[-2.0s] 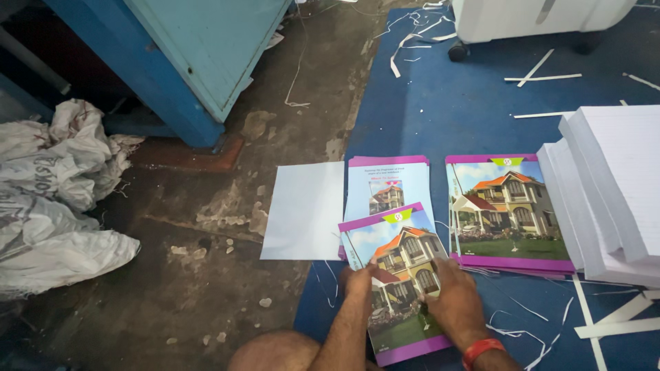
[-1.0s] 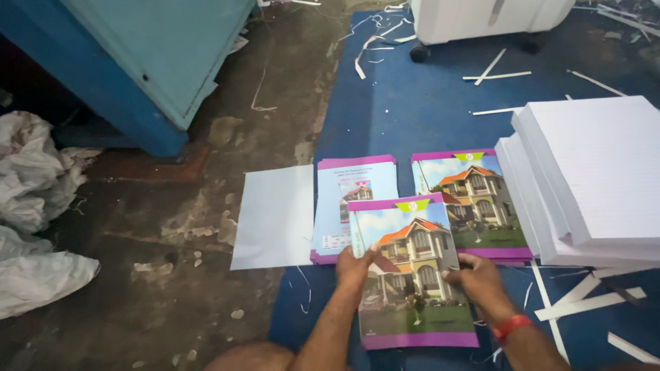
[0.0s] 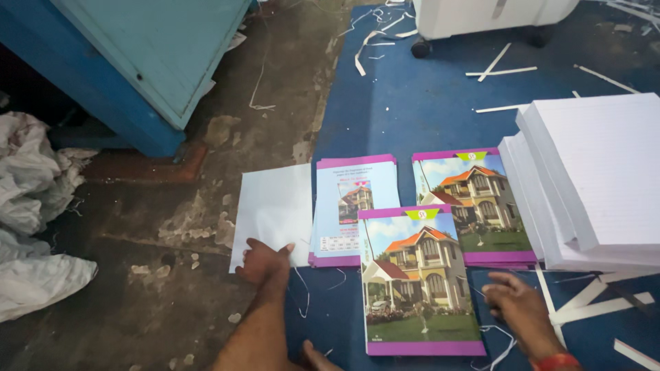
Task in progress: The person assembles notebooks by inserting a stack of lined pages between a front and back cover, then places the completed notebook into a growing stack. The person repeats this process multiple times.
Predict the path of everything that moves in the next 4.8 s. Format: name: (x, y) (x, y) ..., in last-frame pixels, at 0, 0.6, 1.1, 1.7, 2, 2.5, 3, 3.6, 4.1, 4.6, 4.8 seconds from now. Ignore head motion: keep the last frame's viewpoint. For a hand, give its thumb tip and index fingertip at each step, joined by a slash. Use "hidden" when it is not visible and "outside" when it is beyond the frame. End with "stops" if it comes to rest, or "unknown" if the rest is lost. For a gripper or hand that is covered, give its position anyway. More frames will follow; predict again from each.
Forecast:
clear plastic sheet: (273, 217) (331, 196) (453, 235) (436, 276) (425, 279) (420, 278) (417, 278) stops
left hand: (293, 246)/(250, 243) (320, 228)/(316, 236) (411, 296)/(406, 285) (385, 270)/(378, 268) (369, 282)/(369, 285) (363, 282)/(360, 287) (366, 282)/(355, 280) (370, 275)/(364, 265) (372, 263)/(350, 265) (374, 271)/(357, 274) (375, 269)/(357, 272)
right hand: (485, 290)/(489, 279) (455, 271)/(448, 260) (475, 238)/(461, 216) (470, 261)/(475, 241) (458, 273)/(471, 250) (449, 271)/(460, 249) (446, 272)/(459, 250) (451, 290)/(457, 289) (449, 271)/(453, 269) stops

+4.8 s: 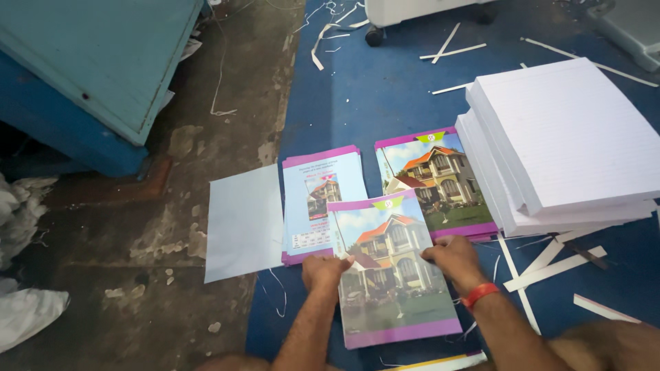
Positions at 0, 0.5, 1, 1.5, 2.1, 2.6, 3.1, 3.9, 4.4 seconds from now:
notebook with house cover: (391, 267) (421, 268) outside hidden outside outside outside hidden hidden
clear plastic sheet: (391, 267) (420, 267) outside hidden outside outside outside hidden hidden
left hand: (352, 259)/(335, 264) (367, 246)/(356, 249) (531, 244)/(506, 237) outside outside outside (606, 291)/(603, 284) (366, 255)/(368, 254) (378, 266)/(382, 263)
right hand: (424, 252)/(431, 246) (464, 251)/(462, 237) outside outside outside outside outside (533, 178)/(546, 163) (513, 163)/(537, 149)

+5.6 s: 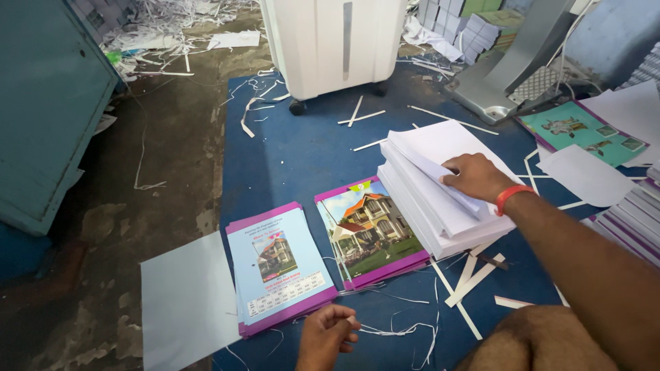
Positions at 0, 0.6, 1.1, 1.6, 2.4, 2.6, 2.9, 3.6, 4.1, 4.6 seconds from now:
bundle of lined pages: (445, 173) (444, 172) (449, 177) (465, 213) (450, 232) (455, 240) (434, 271) (411, 307) (376, 301) (374, 291)
left hand: (349, 320)/(353, 315) (351, 323)/(354, 318) (351, 328)/(354, 322) (411, 227)/(426, 232) (426, 233)/(414, 231) (425, 235)/(414, 235) (400, 265)/(390, 259) (325, 313)/(317, 287) (328, 318)/(320, 302) (323, 318)/(308, 302)
right hand: (442, 180)/(443, 169) (445, 177)/(440, 157) (446, 188)/(432, 153) (444, 264)/(425, 223) (511, 229)/(500, 232) (510, 235)/(491, 234) (474, 251)/(457, 240) (459, 310)/(420, 273) (412, 288)/(389, 265) (419, 282)/(414, 260)

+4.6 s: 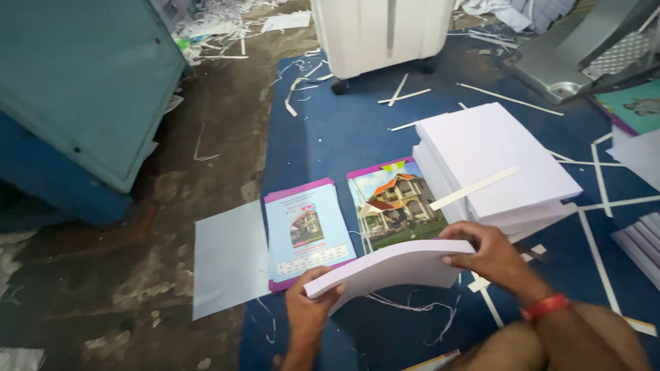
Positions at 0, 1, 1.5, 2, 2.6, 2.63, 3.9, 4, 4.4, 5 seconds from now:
bundle of lined pages: (392, 266) (389, 272) (383, 276) (397, 275) (396, 274) (396, 274) (380, 284) stops
left hand: (342, 286)/(330, 270) (346, 292)/(336, 280) (351, 289)/(329, 267) (354, 289)/(307, 255) (350, 289)/(334, 281) (350, 290)/(334, 280) (348, 292)/(341, 281) (348, 289)/(341, 280) (349, 289)/(340, 276) (350, 286)/(341, 270)
right hand: (440, 262)/(438, 241) (432, 273)/(436, 246) (386, 283)/(368, 244) (442, 278)/(442, 248) (434, 277)/(437, 257) (436, 275)/(440, 254) (377, 283)/(367, 266) stops

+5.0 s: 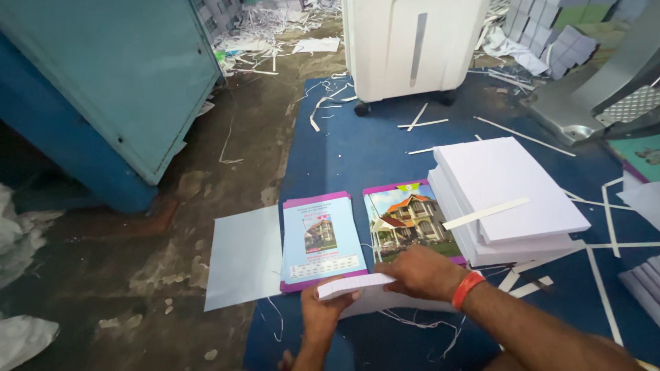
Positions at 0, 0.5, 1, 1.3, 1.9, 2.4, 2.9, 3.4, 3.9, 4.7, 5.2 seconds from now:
bundle of lined pages: (392, 293) (397, 294) (431, 270) (469, 256) (486, 253) (462, 261) (398, 290) (392, 298) (387, 301) (383, 297) (394, 285)
light blue back cover: (321, 240) (321, 240) (321, 240) (321, 239) (328, 215) (372, 298) (340, 289) hidden hidden hidden hidden
left hand: (359, 295)/(352, 278) (361, 293)/(354, 280) (354, 281)/(330, 253) (362, 288)/(343, 250) (322, 225)/(320, 221) (334, 343)/(305, 347) (330, 278)/(329, 285) (341, 284)/(336, 292) (346, 290)/(339, 297) (362, 287)/(345, 275) (367, 294)/(359, 282)
right hand: (384, 290)/(376, 273) (385, 289)/(378, 276) (453, 259)/(462, 249) (484, 271)/(479, 266) (499, 275)/(477, 277) (485, 270)/(466, 270) (421, 279)/(417, 285) (421, 284)/(432, 288) (414, 298)/(421, 301) (410, 291)/(418, 275) (413, 295)/(417, 283)

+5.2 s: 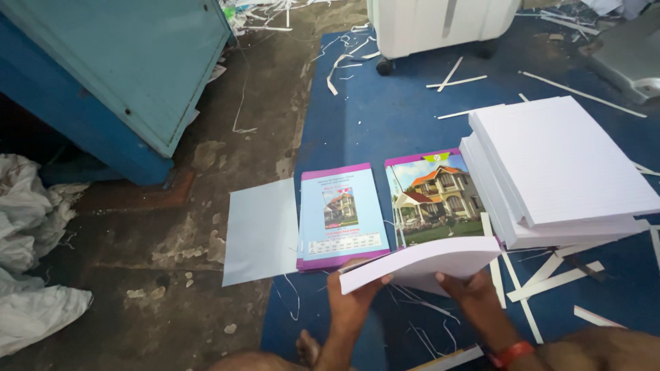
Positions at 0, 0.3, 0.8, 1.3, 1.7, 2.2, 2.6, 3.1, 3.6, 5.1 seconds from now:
bundle of lined pages: (418, 266) (386, 254) (365, 280) (367, 282) (369, 281) (369, 281) (365, 286) (357, 345) (368, 285) (409, 235)
front cover with house picture: (436, 199) (436, 199) (436, 199) (429, 199) (427, 199) (426, 204) (403, 224) (353, 275) (351, 277) (420, 264)
left hand: (388, 276)/(380, 263) (365, 266)/(353, 256) (345, 267)/(335, 265) (344, 267)/(332, 265) (329, 261)/(325, 260) (329, 266)/(326, 264) (324, 256)/(321, 258) (336, 254)/(335, 258) (334, 258)/(327, 263) (378, 274)/(370, 259)
right hand: (438, 276)/(443, 263) (413, 264)/(415, 253) (402, 263)/(403, 256) (424, 262)/(412, 234) (432, 246)/(428, 243) (427, 241)/(412, 228) (412, 277)/(414, 277) (380, 320)/(382, 309) (396, 284)/(412, 265) (430, 278)/(429, 265)

